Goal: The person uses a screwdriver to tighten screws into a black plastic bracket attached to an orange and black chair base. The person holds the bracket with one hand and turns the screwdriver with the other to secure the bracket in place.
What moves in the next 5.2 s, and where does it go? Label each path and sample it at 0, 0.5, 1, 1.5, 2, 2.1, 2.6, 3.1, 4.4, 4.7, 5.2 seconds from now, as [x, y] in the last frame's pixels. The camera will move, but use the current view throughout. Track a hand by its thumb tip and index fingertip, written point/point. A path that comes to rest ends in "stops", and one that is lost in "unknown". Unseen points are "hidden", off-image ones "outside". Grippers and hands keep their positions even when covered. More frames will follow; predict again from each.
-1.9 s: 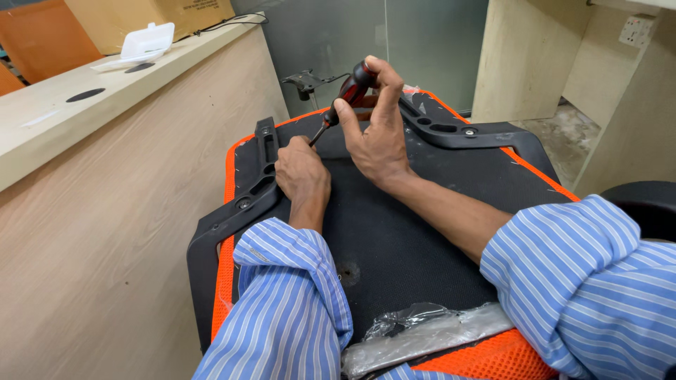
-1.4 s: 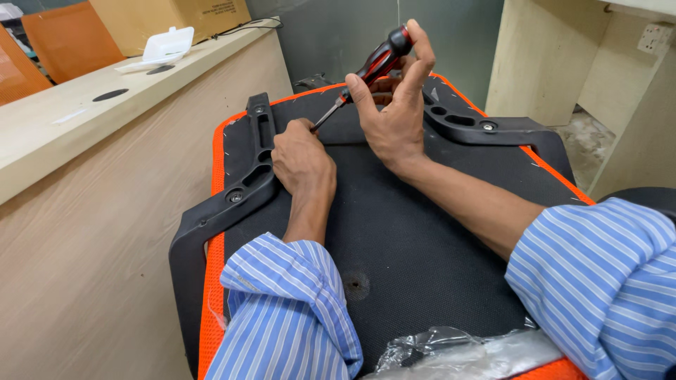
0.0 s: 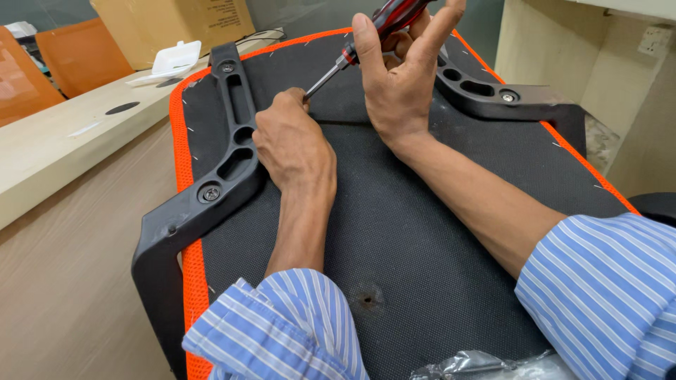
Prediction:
red and black screwdriver: [367, 39] [352, 46] [335, 62] [325, 62] [302, 58] [303, 59] [281, 51] [296, 52] [293, 69] [295, 68] [282, 70]
left hand: [301, 103]/[300, 99] [298, 124]/[297, 112] [286, 135]/[286, 132] [295, 132]/[294, 127] [299, 141]/[297, 129] [301, 141]/[297, 128] [298, 133]/[297, 128] [298, 132]/[298, 136] [301, 147]/[301, 149] stops
right hand: [362, 21]/outside [337, 38]/outside [325, 60]/[388, 0] [319, 51]/[355, 27] [291, 66]/[310, 24] [284, 63]/[311, 17] [269, 35]/[279, 3] [281, 51]/outside [266, 80]/outside [281, 68]/[300, 0] [260, 87]/[282, 7]

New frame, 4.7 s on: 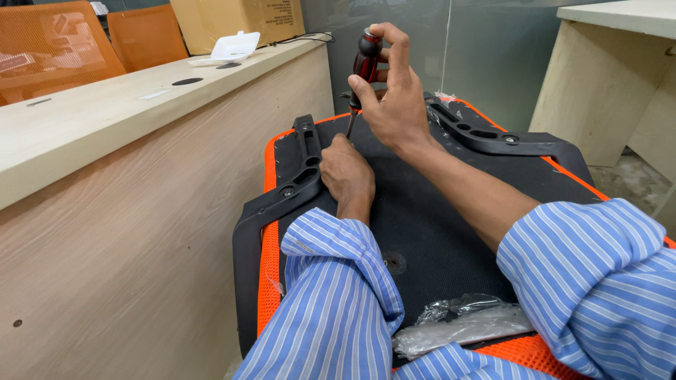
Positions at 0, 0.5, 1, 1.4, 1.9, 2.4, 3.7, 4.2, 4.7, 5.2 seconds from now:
red and black screwdriver: [361, 79] [351, 80] [352, 82] [361, 81] [351, 81] [346, 79] [365, 83] [366, 86] [366, 85] [363, 81]
right hand: [350, 78]/[375, 29] [331, 91]/[360, 33] [340, 81]/[357, 34] [353, 81]/[374, 35] [344, 80]/[360, 36] [343, 72]/[356, 18] [359, 80]/[378, 32] [353, 87]/[380, 38] [351, 82]/[376, 38] [355, 77]/[375, 29]

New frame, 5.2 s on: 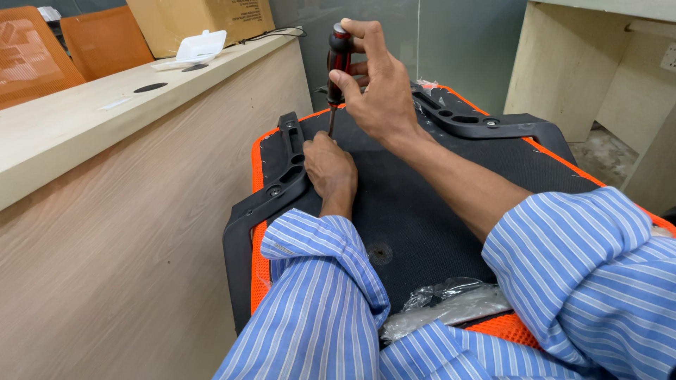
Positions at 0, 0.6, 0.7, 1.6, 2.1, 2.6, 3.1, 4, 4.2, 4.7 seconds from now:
right hand: [329, 70]/[345, 20] [338, 68]/[348, 18] [340, 71]/[351, 19] [327, 71]/[338, 11] [336, 66]/[346, 13] [341, 59]/[352, 14] [332, 65]/[353, 19] [323, 68]/[358, 18] [336, 55]/[349, 13] [341, 59]/[345, 12]

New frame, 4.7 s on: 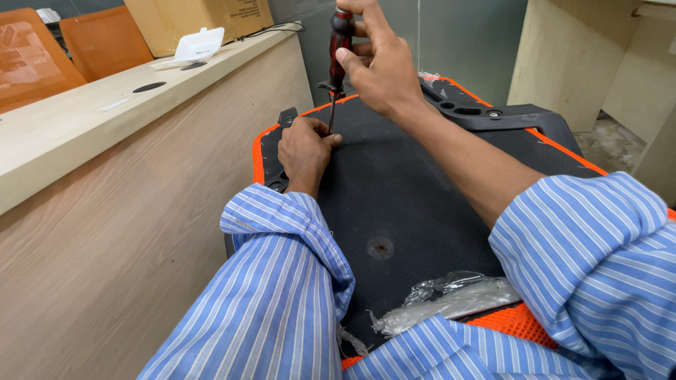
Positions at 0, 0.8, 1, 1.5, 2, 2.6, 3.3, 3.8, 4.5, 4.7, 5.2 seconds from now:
red and black screwdriver: [339, 61] [340, 65] [341, 66] [339, 64] [338, 66] [344, 65] [350, 70] [350, 79] [351, 72] [348, 69] [345, 73]
right hand: [338, 53]/[341, 5] [337, 43]/[343, 5] [325, 62]/[349, 17] [335, 54]/[340, 5] [329, 53]/[342, 9] [343, 54]/[357, 8] [353, 63]/[359, 21] [328, 64]/[362, 31] [340, 65]/[363, 23] [344, 63]/[356, 16] [342, 64]/[351, 20]

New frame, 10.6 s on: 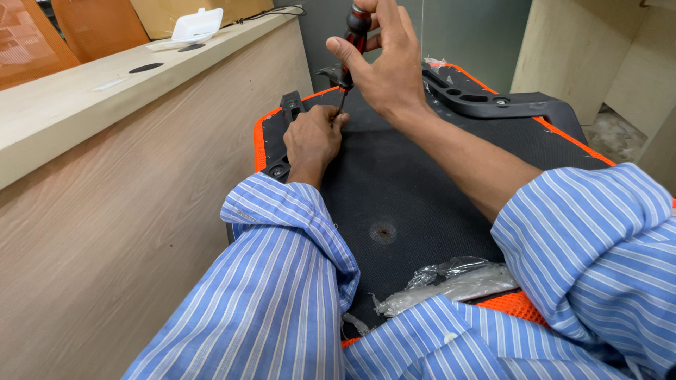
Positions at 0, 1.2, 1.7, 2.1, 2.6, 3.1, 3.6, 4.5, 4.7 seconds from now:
right hand: [330, 42]/[354, 6] [351, 42]/outside [351, 33]/outside [359, 35]/[363, 4] [332, 40]/outside [326, 54]/[353, 0] [354, 36]/outside [341, 44]/[357, 3] [347, 43]/[359, 5]

